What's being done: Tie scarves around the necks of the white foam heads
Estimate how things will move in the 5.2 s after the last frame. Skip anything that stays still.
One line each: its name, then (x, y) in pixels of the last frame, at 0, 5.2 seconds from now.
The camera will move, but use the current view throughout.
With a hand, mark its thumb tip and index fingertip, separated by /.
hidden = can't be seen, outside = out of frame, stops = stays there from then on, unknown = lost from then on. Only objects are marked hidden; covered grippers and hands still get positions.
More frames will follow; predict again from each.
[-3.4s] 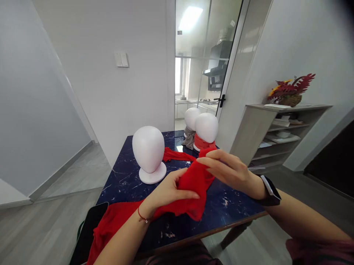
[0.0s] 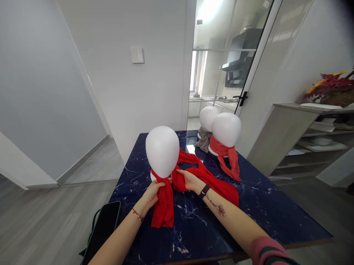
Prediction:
bright red scarf: (185, 179) (184, 188)
left hand: (168, 184)/(170, 178) (161, 177)/(170, 181)
right hand: (175, 170)/(171, 173) (228, 187)/(224, 193)

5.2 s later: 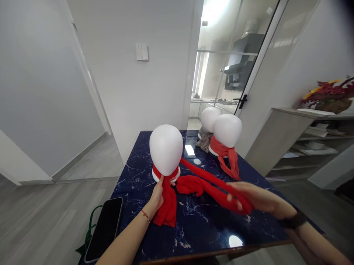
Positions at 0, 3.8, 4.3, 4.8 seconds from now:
bright red scarf: (187, 185) (167, 185) stops
right hand: (231, 185)/(227, 190) (168, 123)/(162, 120) (203, 145)/(201, 147) (212, 140)/(207, 143)

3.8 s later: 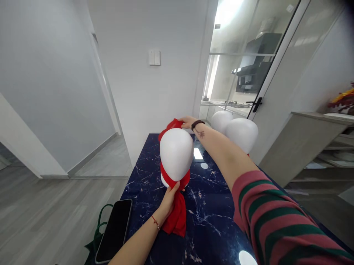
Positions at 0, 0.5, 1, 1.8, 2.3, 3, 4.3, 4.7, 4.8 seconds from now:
bright red scarf: (176, 190) (177, 188) (176, 190) (183, 198) (176, 205) (173, 201) (181, 210) (188, 198) (188, 197)
white foam head: (176, 155) (176, 155) (176, 155) (176, 155) (176, 155) (176, 154) (188, 151) stops
left hand: (180, 182)/(182, 179) (173, 179)/(182, 189) (172, 178)/(182, 186) (172, 179)/(181, 184) unknown
right hand: (178, 126)/(173, 123) (214, 150)/(213, 152) (225, 146)/(220, 148) (191, 226)/(184, 215) (163, 235)/(167, 236) (188, 185)/(186, 171) (182, 202)/(180, 199) (187, 189)/(185, 190) (186, 189)/(184, 187)

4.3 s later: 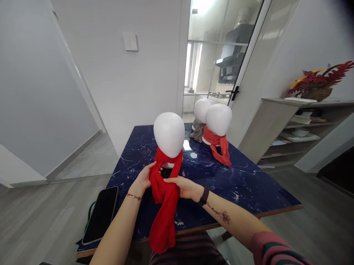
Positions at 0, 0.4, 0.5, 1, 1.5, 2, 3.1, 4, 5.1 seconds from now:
bright red scarf: (165, 188) (172, 178) (172, 177) (167, 175) (169, 168) (168, 176) (171, 169) (172, 169) (171, 164)
left hand: (158, 163)/(161, 165) (156, 168)/(162, 164) (157, 170)/(163, 166) (160, 170)/(169, 168) (173, 178)/(174, 178) (166, 178)/(169, 176) (159, 168)/(162, 162) (166, 174)/(170, 161) (163, 170)/(169, 160)
right hand: (165, 180)/(164, 179) (170, 170)/(169, 171) (169, 170)/(168, 169) (171, 171)/(170, 169) (166, 171)/(166, 171) (169, 173)/(168, 170) (174, 163)/(175, 162) (172, 166)/(171, 164) (170, 168)/(170, 161)

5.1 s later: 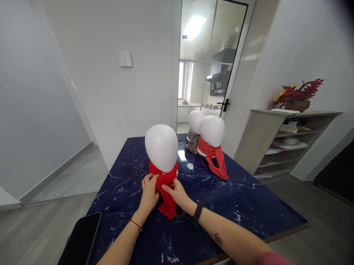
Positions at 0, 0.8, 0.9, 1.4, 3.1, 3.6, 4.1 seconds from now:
left hand: (155, 188)/(162, 176) (156, 182)/(152, 179) (156, 182)/(153, 182) (161, 188)/(161, 186) (152, 181)/(152, 184) (159, 187)/(155, 173) (160, 186)/(153, 172)
right hand: (163, 185)/(163, 178) (162, 184)/(164, 190) (163, 182)/(161, 188) (162, 198)/(161, 183) (180, 174)/(178, 173) (177, 174)/(175, 171) (176, 170)/(179, 168)

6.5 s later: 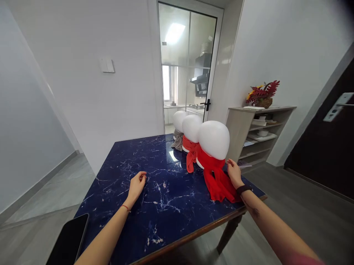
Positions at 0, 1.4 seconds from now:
left hand: (147, 176)/(148, 174) (138, 177)/(138, 176)
right hand: (227, 162)/(226, 157) (157, 178)/(155, 178)

